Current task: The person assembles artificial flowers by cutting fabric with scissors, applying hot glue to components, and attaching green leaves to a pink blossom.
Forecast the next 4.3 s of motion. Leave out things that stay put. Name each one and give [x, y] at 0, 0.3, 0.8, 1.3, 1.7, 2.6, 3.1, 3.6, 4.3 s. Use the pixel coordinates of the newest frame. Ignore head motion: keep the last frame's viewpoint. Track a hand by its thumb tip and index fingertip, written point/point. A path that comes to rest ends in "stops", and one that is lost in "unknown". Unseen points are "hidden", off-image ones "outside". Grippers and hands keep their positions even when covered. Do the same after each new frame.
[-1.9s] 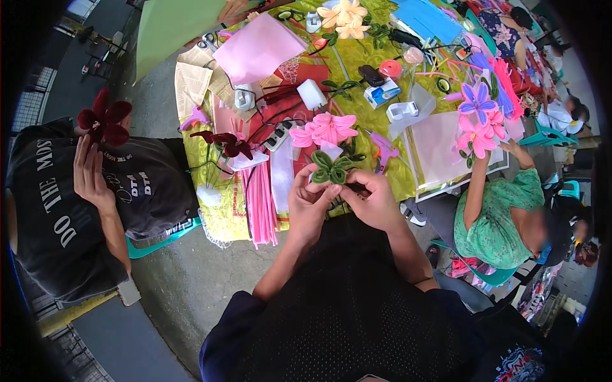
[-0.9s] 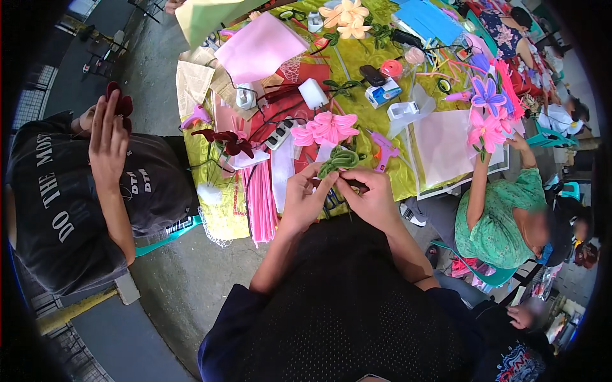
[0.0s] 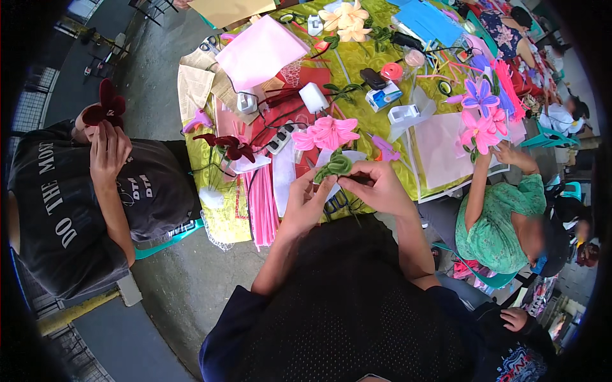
green pipe-cleaner leaf sprig: [335, 168] [332, 157] [331, 158] [330, 165] [328, 164] [333, 165] [323, 166] [320, 167] [335, 168]

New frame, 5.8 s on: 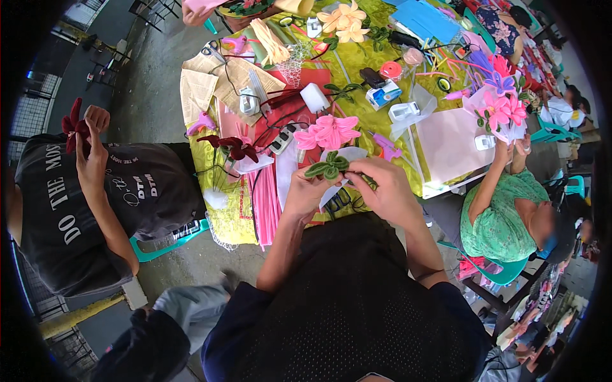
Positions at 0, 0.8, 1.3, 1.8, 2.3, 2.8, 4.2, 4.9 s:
green pipe-cleaner leaf sprig: [329, 168] [331, 169] [330, 169] [337, 173] [340, 176] [344, 168] [349, 172] [345, 169]
left hand: [339, 177]/[340, 168] [339, 174]/[342, 168] [339, 172]/[341, 166] [348, 180]/[350, 173] [347, 185]/[350, 180] [346, 181]/[347, 169] [344, 186]/[353, 182] [348, 180]/[337, 162]
right hand: [354, 177]/[353, 170] [354, 180]/[352, 176] [354, 183]/[355, 173] [360, 181]/[359, 172] [358, 183]/[355, 167] [356, 182]/[358, 165] [354, 190]/[356, 184] [356, 186]/[358, 180]

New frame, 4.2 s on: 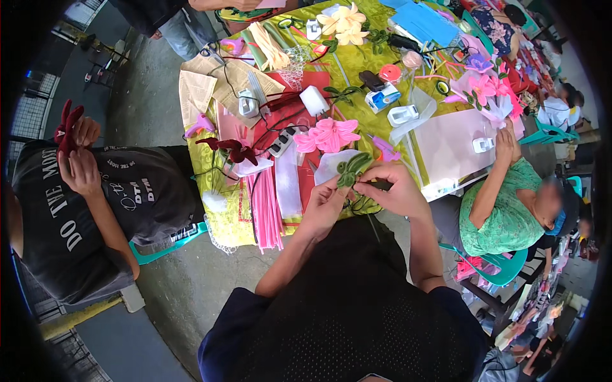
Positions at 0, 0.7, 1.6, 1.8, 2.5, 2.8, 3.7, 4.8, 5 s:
green pipe-cleaner leaf sprig: [352, 170] [348, 167] [342, 172] [341, 170] [353, 160] [350, 169] [333, 170] [339, 164] [342, 161]
dark green floral tape strip: [379, 184] [371, 188] [374, 185] [369, 186] [372, 178] [367, 186] [363, 188] [370, 182] [371, 181]
left hand: [347, 185]/[357, 181] [351, 178]/[340, 161] [347, 181]/[333, 163] [351, 179]/[332, 165] [346, 179]/[328, 159] [346, 180]/[323, 158] [338, 178]/[322, 164] [340, 180]/[320, 156] [342, 177]/[328, 157]
right hand: [359, 188]/[360, 182] [360, 183]/[363, 177] [355, 189]/[356, 182] [355, 186]/[357, 179] [351, 183]/[352, 180] stops

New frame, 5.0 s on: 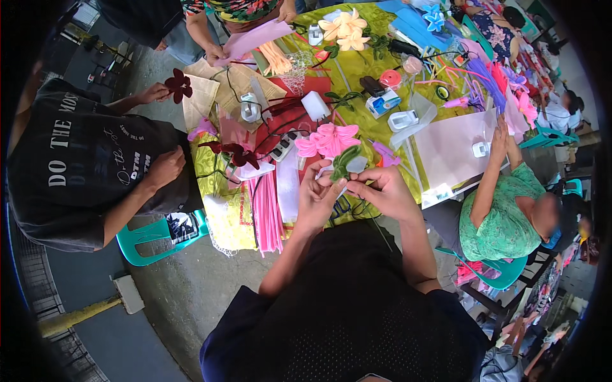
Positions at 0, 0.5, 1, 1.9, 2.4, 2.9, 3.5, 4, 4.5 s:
green pipe-cleaner leaf sprig: [343, 165] [344, 167] [341, 171] [342, 164] [325, 163] [324, 163] [328, 165] [331, 168] [348, 162]
dark green floral tape strip: [371, 185] [371, 188] [372, 188] [374, 187] [375, 185] [369, 186] hidden hidden [374, 172]
left hand: [342, 181]/[329, 162] [348, 180]/[329, 165] [343, 182]/[329, 167] [346, 180]/[325, 160] [341, 172]/[318, 158] [341, 172]/[318, 160] [341, 169]/[335, 165] [349, 172]/[345, 163] [353, 175]/[347, 156]
right hand: [350, 187]/[349, 185] [355, 186]/[356, 182] [355, 188]/[355, 185] [353, 189]/[353, 185] [359, 184]/[359, 177] [358, 185]/[360, 178] [354, 183]/[357, 178] [359, 179]/[360, 172] [359, 176]/[355, 172]

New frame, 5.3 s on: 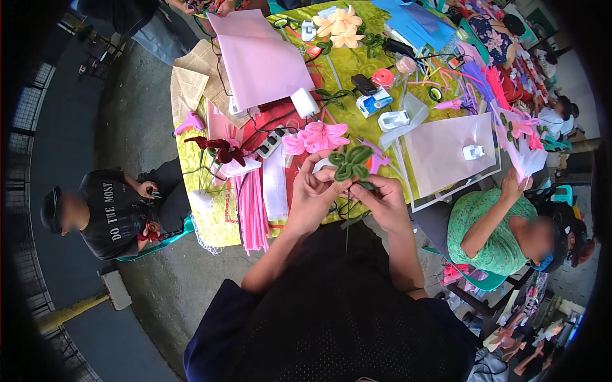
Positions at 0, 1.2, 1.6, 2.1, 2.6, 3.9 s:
green pipe-cleaner leaf sprig: [350, 164] [334, 168] [334, 161] [346, 148] [340, 152] [332, 157]
dark green floral tape strip: [366, 185] [373, 193] [346, 211] [328, 207] [376, 184] [373, 181]
left hand: [345, 181]/[331, 153] [337, 182]/[331, 157] [337, 175]/[330, 146] [345, 167]/[342, 133] [340, 169]/[334, 138] [332, 164]/[321, 135]
right hand: [351, 190]/[349, 186] [356, 192]/[353, 191] [359, 189]/[357, 186] [364, 176]/[363, 164] [354, 181]/[359, 163] [353, 175]/[351, 168]

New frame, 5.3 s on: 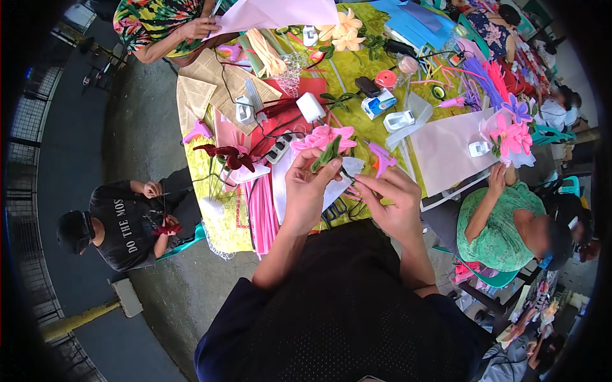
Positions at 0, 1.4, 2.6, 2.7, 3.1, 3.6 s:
green pipe-cleaner leaf sprig: [327, 156] [334, 172] [331, 155] [330, 154] [328, 150] [346, 152]
dark green floral tape strip: [353, 181] [356, 197] [353, 188] [350, 189] [357, 181] [348, 192]
left hand: [333, 163]/[325, 154] [340, 180]/[329, 170] [339, 167]/[323, 166] [337, 165]/[322, 165] [337, 159]/[320, 162] [343, 169]/[332, 154]
right hand: [362, 184]/[362, 174] [351, 187]/[345, 190] [360, 180]/[357, 170] [359, 179]/[357, 170] [352, 175]/[352, 170] [355, 171]/[360, 168]

